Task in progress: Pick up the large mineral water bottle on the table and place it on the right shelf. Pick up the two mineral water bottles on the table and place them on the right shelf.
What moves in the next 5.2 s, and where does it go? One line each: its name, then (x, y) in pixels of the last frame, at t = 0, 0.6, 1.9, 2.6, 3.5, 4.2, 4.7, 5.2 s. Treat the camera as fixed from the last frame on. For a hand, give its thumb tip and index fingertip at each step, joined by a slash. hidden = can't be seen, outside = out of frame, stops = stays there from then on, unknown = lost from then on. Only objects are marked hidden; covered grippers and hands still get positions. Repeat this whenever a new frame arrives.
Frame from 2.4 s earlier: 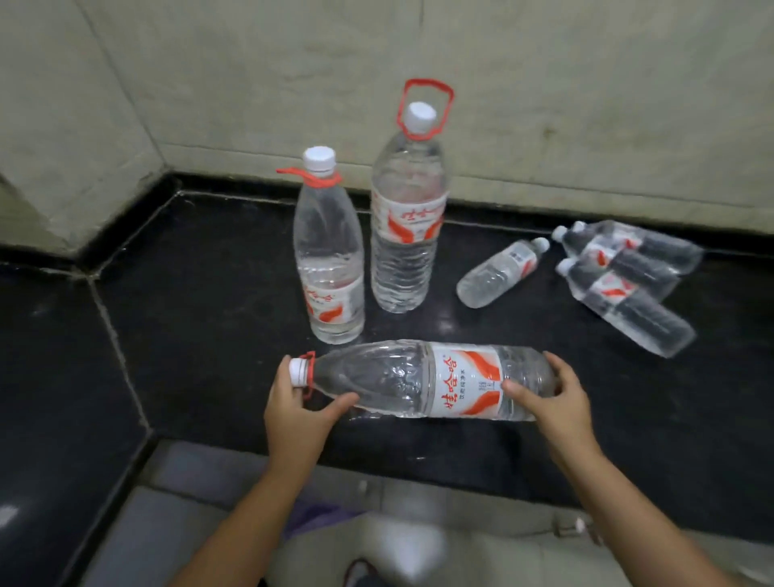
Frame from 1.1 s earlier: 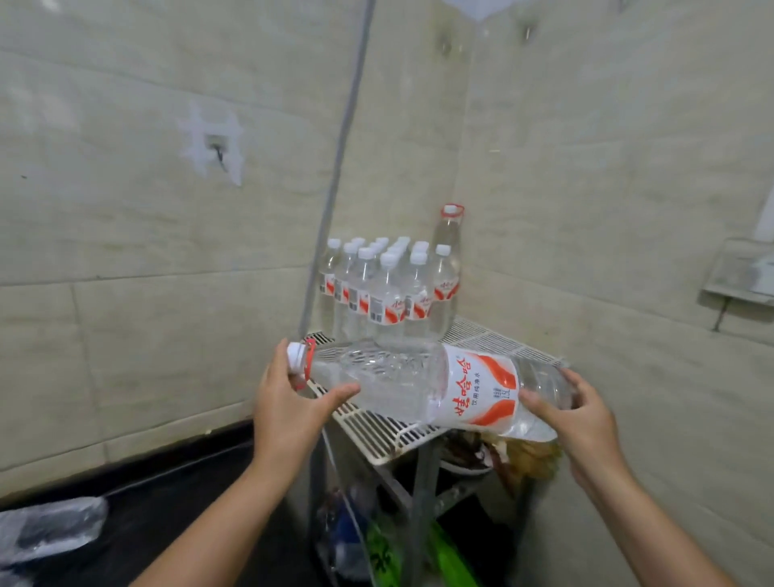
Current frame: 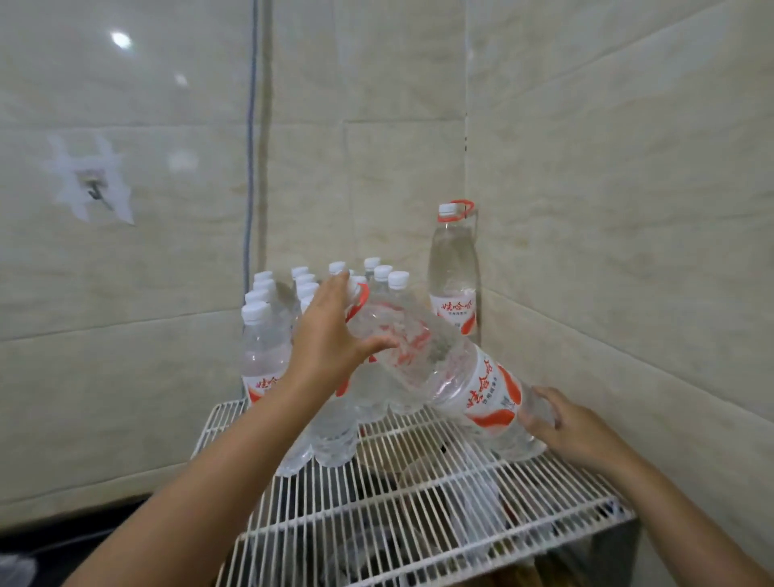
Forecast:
large smooth water bottle with red handle: (447, 369) (494, 331) (479, 290) (481, 296) stops
left hand: (401, 344)/(352, 268) (441, 277)/(420, 218) (349, 346)/(320, 305) (349, 392)/(330, 336) outside outside outside outside
right hand: (507, 416)/(520, 391) (482, 383)/(526, 332) (452, 331)/(507, 319) (434, 380)/(464, 332) outside outside outside outside

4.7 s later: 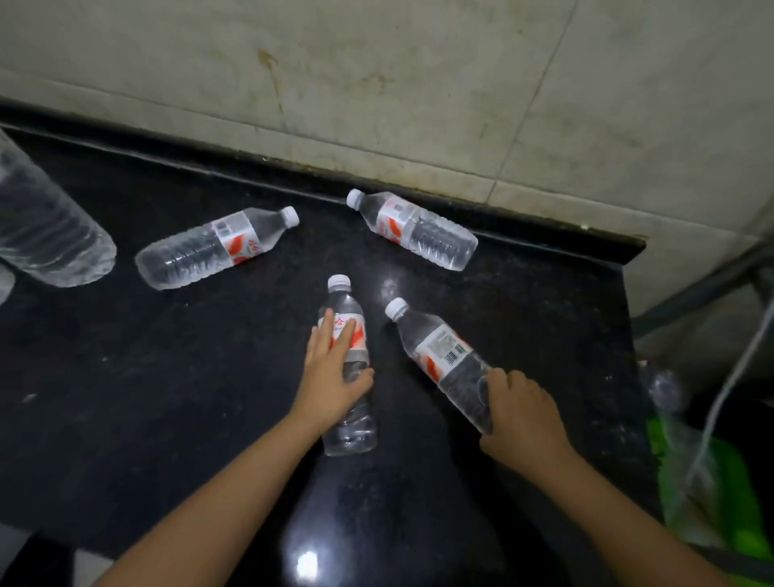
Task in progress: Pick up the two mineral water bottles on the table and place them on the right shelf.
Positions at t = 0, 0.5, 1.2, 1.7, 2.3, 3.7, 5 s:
small water bottle with white cap: (346, 367) (356, 440) (542, 365) outside outside outside outside
small water bottle with white cap: (450, 363) (477, 392) outside hidden hidden outside outside
left hand: (369, 370)/(348, 314) (386, 414)/(326, 361) (612, 326)/(527, 246) unknown
right hand: (476, 431)/(481, 383) (430, 399)/(470, 338) (724, 326)/outside unknown

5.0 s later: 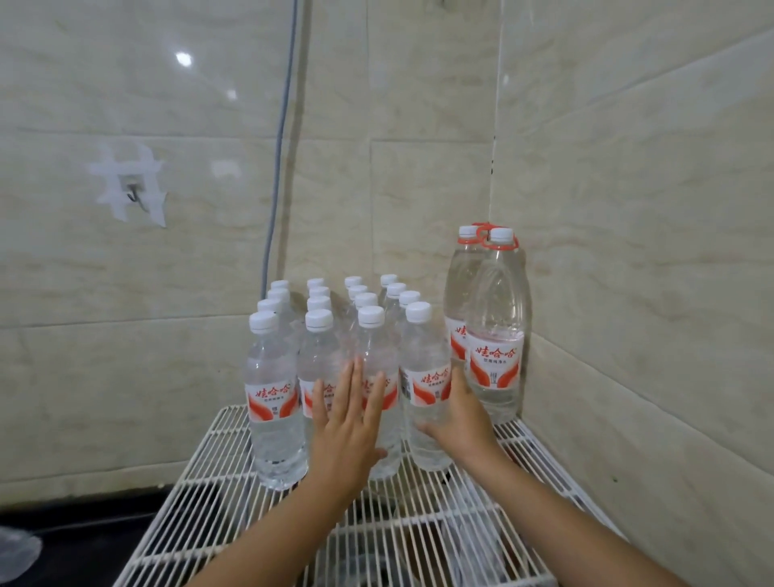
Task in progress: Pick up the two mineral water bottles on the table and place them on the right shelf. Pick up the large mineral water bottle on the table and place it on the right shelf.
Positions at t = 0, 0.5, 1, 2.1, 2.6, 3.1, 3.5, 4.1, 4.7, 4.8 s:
small water bottle with white cap: (376, 393) (362, 376) stops
small water bottle with white cap: (426, 387) (422, 385) (411, 372) stops
left hand: (385, 486)/(370, 373) (386, 449)/(381, 372) (382, 435)/(353, 372) unknown
right hand: (410, 418)/(441, 357) (408, 417)/(433, 371) (415, 414)/(453, 361) outside outside outside outside outside outside outside

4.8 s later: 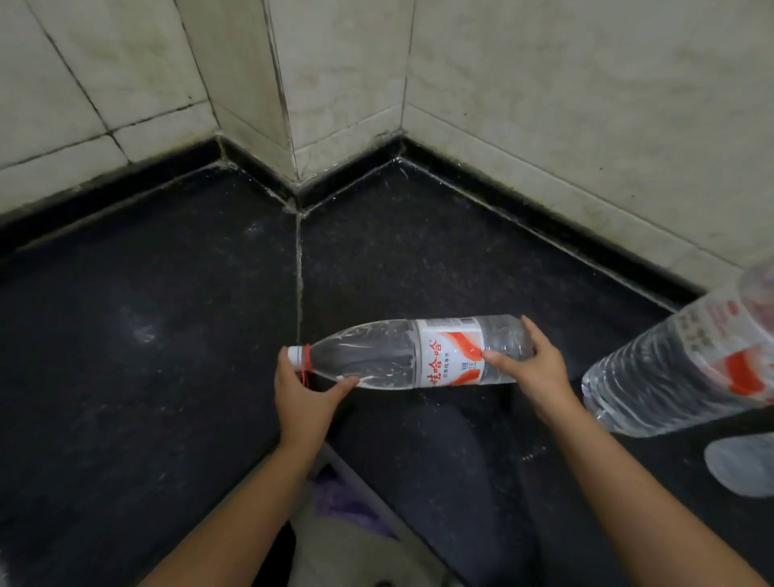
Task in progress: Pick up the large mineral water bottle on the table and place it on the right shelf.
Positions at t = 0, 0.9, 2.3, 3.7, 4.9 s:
large smooth water bottle with red handle: (414, 353) outside hidden hidden hidden
left hand: (355, 380)/(305, 350) outside unknown

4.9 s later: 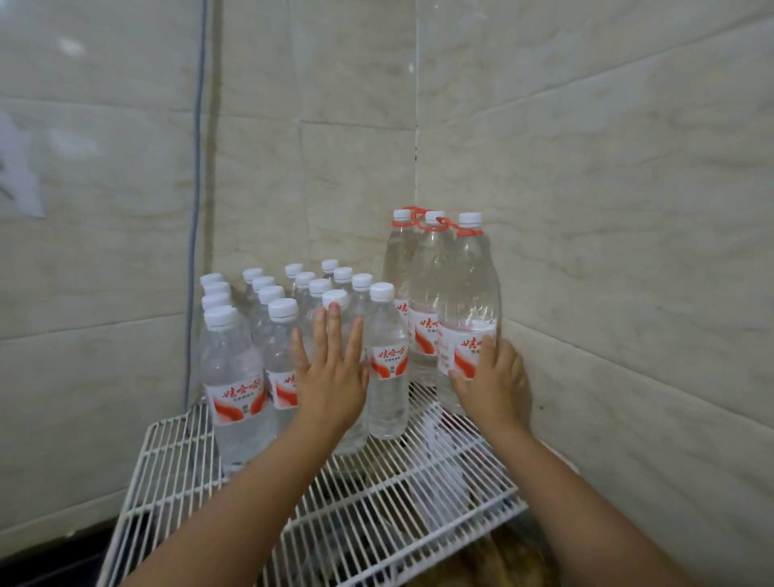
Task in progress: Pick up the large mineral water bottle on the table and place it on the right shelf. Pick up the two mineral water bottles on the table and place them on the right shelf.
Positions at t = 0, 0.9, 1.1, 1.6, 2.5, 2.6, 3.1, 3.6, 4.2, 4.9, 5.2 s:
small water bottle with white cap: outside outside outside outside outside outside hidden hidden hidden (51, 547) (201, 445)
small water bottle with white cap: outside outside outside outside outside outside outside outside outside (322, 504) (339, 419)
right hand: (449, 368)/(486, 330) outside unknown

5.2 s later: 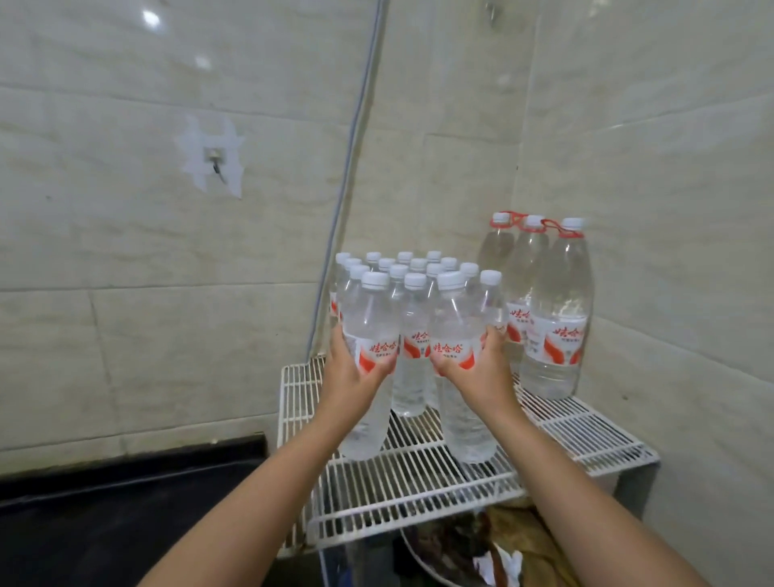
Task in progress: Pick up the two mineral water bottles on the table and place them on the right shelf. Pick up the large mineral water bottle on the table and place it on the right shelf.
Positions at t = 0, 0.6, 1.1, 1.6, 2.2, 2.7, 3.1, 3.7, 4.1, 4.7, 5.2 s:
small water bottle with white cap: (368, 366) (388, 363) (384, 365) (386, 365) hidden hidden hidden hidden hidden hidden hidden
small water bottle with white cap: (461, 367) (439, 362) (428, 361) (437, 359) hidden hidden hidden hidden hidden hidden hidden
left hand: (402, 355)/(353, 313) (408, 368)/(367, 337) (401, 406)/(369, 354) (383, 400)/(352, 353) outside unknown
right hand: (426, 353)/(470, 322) (420, 354)/(439, 320) (420, 393)/(434, 358) (424, 406)/(453, 343) outside/(0, 564) outside outside outside outside outside outside

